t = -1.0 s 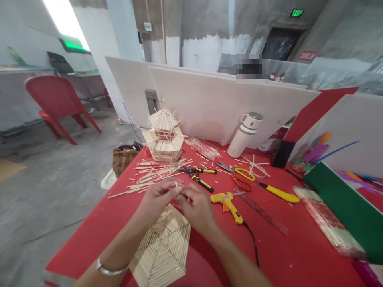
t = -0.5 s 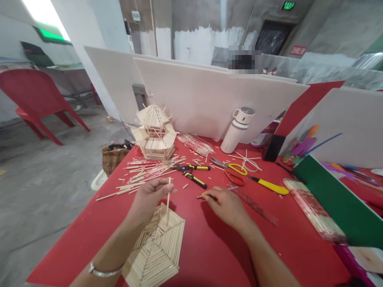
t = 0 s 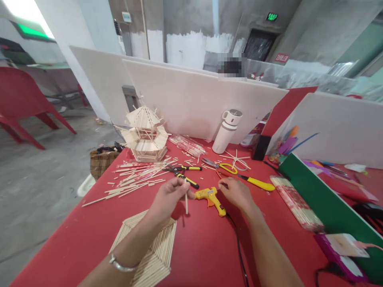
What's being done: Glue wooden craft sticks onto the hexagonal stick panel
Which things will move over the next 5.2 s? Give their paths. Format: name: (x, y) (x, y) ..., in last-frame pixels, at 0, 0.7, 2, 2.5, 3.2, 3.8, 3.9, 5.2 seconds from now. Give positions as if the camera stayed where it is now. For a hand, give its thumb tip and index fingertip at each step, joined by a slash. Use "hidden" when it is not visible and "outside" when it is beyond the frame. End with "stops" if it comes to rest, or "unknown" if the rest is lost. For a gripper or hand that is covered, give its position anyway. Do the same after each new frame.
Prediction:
short wooden craft stick: (186, 198) (171, 199) (112, 252) (105, 272) outside outside outside outside
yellow and black utility knife: (257, 183) (267, 191) (114, 253) (111, 278) outside outside outside outside
left hand: (191, 183)/(186, 189) (180, 186)/(175, 192) (121, 245)/(124, 252) (114, 272)/(115, 281) outside outside outside outside
right hand: (224, 184)/(222, 185) (260, 190)/(259, 194) (141, 252)/(143, 237) (139, 272)/(140, 258) outside outside outside outside/(152, 270)

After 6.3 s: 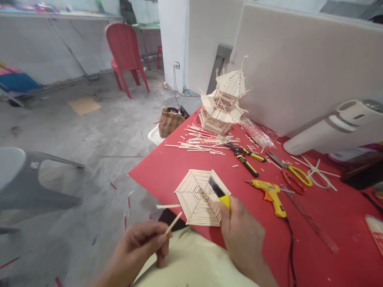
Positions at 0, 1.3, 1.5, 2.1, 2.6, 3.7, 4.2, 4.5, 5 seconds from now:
short wooden craft stick: (171, 226) (176, 207) (181, 210) (183, 211) (176, 215) (175, 208) (184, 197) (196, 197) (210, 190)
yellow and black utility knife: (225, 200) (220, 206) (206, 211) (208, 215) (204, 218) (234, 202) (266, 194) (231, 199) (226, 183)
left hand: (171, 226)/(170, 238) (175, 216)/(176, 223) (184, 212)/(184, 220) (186, 212)/(181, 230) (175, 220)/(176, 231) (178, 215)/(179, 223) (186, 193)/(184, 198) (200, 190)/(199, 195) (208, 195)/(207, 201)
right hand: (218, 210)/(221, 206) (221, 208)/(222, 206) (206, 217)/(208, 213) (206, 220)/(208, 215) (209, 220)/(211, 215) (228, 206)/(229, 202) (261, 197)/(260, 196) (223, 197)/(221, 196) (216, 183)/(215, 186)

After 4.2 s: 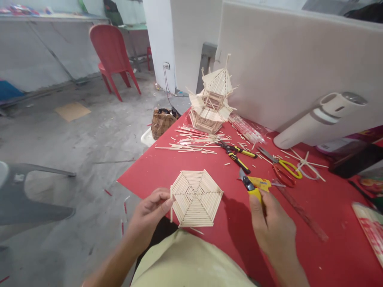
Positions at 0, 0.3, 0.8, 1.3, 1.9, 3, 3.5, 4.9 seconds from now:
short wooden craft stick: (172, 204) (185, 202) (199, 194) (194, 190) (195, 191) (180, 213) (192, 200) (189, 213)
yellow and black utility knife: (254, 194) (220, 202) (214, 186) (208, 205) (210, 209) (233, 210) (207, 220) (217, 222)
left hand: (174, 199)/(173, 205) (188, 195)/(189, 199) (197, 199)/(197, 205) (196, 196)/(196, 201) (194, 199)/(195, 204) (182, 218)/(182, 221) (189, 213)/(190, 218) (191, 224)/(191, 227)
right hand: (249, 197)/(249, 195) (211, 200)/(211, 198) (205, 187)/(204, 189) (207, 206)/(204, 196) (209, 212)/(207, 203) (230, 215)/(231, 201) (206, 226)/(204, 214) (219, 228)/(219, 212)

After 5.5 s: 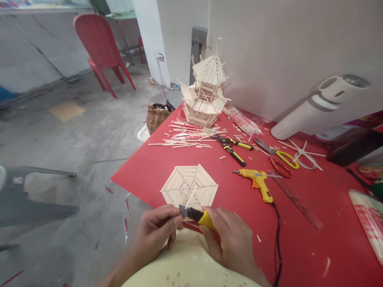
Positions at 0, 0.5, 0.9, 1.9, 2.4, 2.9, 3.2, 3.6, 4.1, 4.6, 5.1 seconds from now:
short wooden craft stick: (187, 203) (185, 198) (186, 202) (174, 184) (182, 157) (183, 163) stops
yellow and black utility knife: (205, 219) (203, 218) (204, 220) (311, 215) stops
left hand: (182, 221)/(184, 226) (182, 214)/(182, 221) (181, 219)/(181, 227) (181, 190)/(179, 195) (185, 162)/(183, 160) (174, 161)/(177, 165) (174, 162)/(179, 167) (173, 163)/(179, 167) stops
right hand: (206, 223)/(206, 209) (203, 225)/(202, 210) (205, 224)/(205, 211) (297, 201)/(300, 198) (194, 163)/(191, 164) (194, 163)/(191, 166) (196, 163)/(192, 165) (197, 163)/(192, 163) (202, 165)/(194, 163) stops

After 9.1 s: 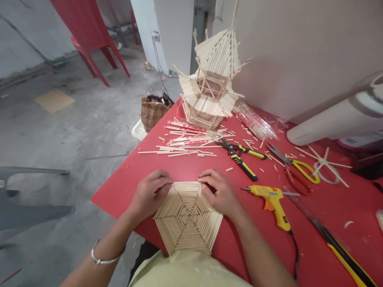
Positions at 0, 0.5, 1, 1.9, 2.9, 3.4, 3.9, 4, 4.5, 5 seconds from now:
short wooden craft stick: (186, 183) (185, 182) (185, 182) (183, 182) (209, 224) (217, 220) (241, 228) (255, 237) (222, 235) (188, 234)
yellow and black utility knife: (338, 249) (338, 249) (338, 249) (338, 249) (338, 249) (338, 249) (316, 226) (323, 230) (277, 220) (210, 222)
left hand: (166, 182)/(174, 185) (165, 182)/(175, 185) (165, 183)/(175, 184) (166, 183)/(172, 186) (221, 212)/(212, 208) (232, 215)/(224, 214) (264, 229)/(242, 215) (284, 240)/(258, 224) (240, 231)/(226, 225) (200, 235)/(194, 226)
right hand: (204, 185)/(197, 183) (202, 184)/(196, 183) (202, 184)/(196, 183) (197, 177)/(196, 183) (282, 201)/(274, 198) (313, 184)/(308, 175) (338, 231)/(337, 225) (334, 239)/(337, 233) (286, 245)/(283, 235) (217, 250)/(213, 220)

